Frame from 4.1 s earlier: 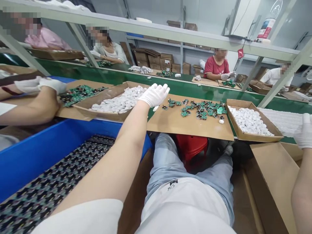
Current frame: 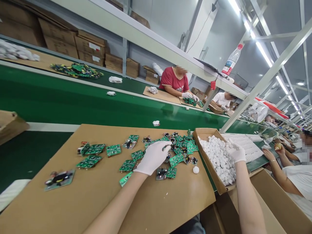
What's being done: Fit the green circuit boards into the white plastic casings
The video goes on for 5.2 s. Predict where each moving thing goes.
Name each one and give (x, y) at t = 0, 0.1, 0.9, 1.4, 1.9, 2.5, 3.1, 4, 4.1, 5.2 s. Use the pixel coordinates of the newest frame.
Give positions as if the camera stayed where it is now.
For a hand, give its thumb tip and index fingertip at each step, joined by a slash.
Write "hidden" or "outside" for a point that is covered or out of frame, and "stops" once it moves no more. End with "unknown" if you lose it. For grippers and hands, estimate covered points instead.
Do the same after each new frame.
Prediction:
green circuit board: (166, 148) (165, 145) (156, 140) (159, 142) (160, 141) (168, 142) (168, 141) (171, 143) (171, 143) (168, 144)
left hand: (168, 145)/(172, 144) (167, 143)/(170, 141) (162, 140)/(163, 136) (160, 142)/(161, 133) (159, 133)/(164, 134) (166, 138)/(174, 137) (169, 140)/(171, 133) (177, 144)/(175, 139) (177, 145)/(175, 139) (173, 140)/(172, 136)
right hand: (228, 140)/(226, 139) (231, 141)/(228, 140) (220, 138)/(220, 138) (179, 132)/(177, 136) (178, 139)/(176, 139) (180, 137)/(175, 138) (177, 138)/(170, 137) (175, 142)/(171, 143) (175, 142)/(171, 144) (176, 155)/(174, 138)

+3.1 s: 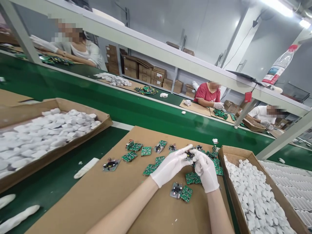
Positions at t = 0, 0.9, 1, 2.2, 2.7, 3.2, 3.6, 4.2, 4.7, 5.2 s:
green circuit board: (189, 155) (191, 158) (191, 159) (187, 160) (187, 160) (194, 161) (194, 166) (195, 166) (198, 165) hidden
white plastic casing: (195, 158) (193, 161) (192, 163) (190, 159) (188, 165) (191, 166) (192, 171) (195, 173) (194, 169) (193, 169)
left hand: (190, 155)/(193, 146) (196, 161)/(197, 154) (196, 164)/(196, 154) (192, 156)/(193, 150) (194, 164)/(197, 157) (194, 163)/(200, 162) (195, 168)/(193, 177) (201, 170)/(194, 179) (196, 165)/(192, 177) (194, 165)/(191, 174)
right hand: (198, 154)/(192, 151) (195, 158)/(191, 158) (195, 159)/(191, 159) (194, 175)/(194, 154) (193, 177)/(193, 155) unknown

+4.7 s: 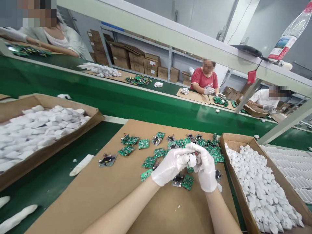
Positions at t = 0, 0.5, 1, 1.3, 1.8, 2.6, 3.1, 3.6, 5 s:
green circuit board: (196, 156) hidden hidden hidden hidden (195, 160) (191, 149) (191, 146) (192, 146)
white plastic casing: (192, 161) (191, 160) (193, 164) (193, 163) (193, 162) (188, 158) (185, 152) (185, 146) (191, 151)
left hand: (193, 157)/(190, 169) (192, 157)/(190, 165) (198, 162)/(191, 171) (198, 162)/(191, 170) (199, 160)/(193, 167) (190, 155)/(190, 162) (186, 149)/(188, 156) (184, 141)/(188, 145) (190, 147)/(194, 141)
right hand: (200, 151)/(189, 146) (196, 155)/(188, 147) (195, 154)/(188, 150) (199, 154)/(188, 150) (195, 155)/(187, 149) (184, 164)/(186, 145) (206, 153)/(199, 135) (200, 153)/(201, 137) (198, 163)/(212, 138)

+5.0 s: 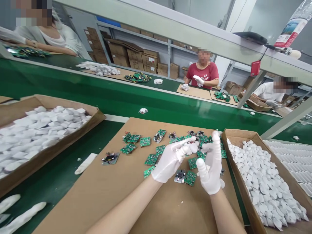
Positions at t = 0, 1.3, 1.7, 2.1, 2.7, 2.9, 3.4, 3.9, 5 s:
white plastic casing: (193, 148) (192, 152) (190, 152) (188, 153) (189, 153) (189, 152) (191, 150) hidden (169, 130)
left hand: (191, 144)/(196, 137) (195, 147)/(191, 156) (194, 145)/(195, 152) (192, 146)/(193, 152) (198, 152)/(199, 153) (192, 147)/(193, 156) (193, 153)/(197, 142) unknown
right hand: (200, 160)/(214, 135) (189, 156)/(192, 139) (195, 153)/(190, 144) (192, 153)/(188, 143) (189, 159)/(188, 143) (188, 158)/(190, 141) (190, 153)/(193, 133) (138, 226)/(134, 191) outside/(140, 221)

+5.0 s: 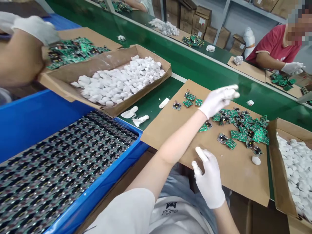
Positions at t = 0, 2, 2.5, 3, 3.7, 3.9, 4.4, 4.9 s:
white plastic casing: (232, 95) hidden hidden (238, 125) (242, 121) (239, 121) (241, 125) (244, 126)

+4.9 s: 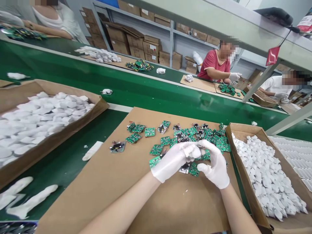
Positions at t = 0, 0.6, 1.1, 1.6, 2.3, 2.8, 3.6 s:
white plastic casing: (195, 152) (200, 155) (201, 154) (202, 155) (202, 154) (201, 152) (199, 155)
left hand: (200, 146)/(198, 156) (200, 149)/(200, 156) (203, 152)/(195, 161) (199, 147)/(198, 160) (199, 149)/(200, 158) (202, 151)/(199, 138) (197, 147)/(193, 160)
right hand: (196, 167)/(201, 144) (200, 163)/(202, 140) (200, 161)/(200, 142) unknown

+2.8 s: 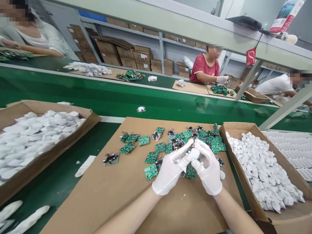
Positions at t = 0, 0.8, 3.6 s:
left hand: (194, 153)/(192, 141) (187, 150)/(186, 163) (195, 159)/(195, 155)

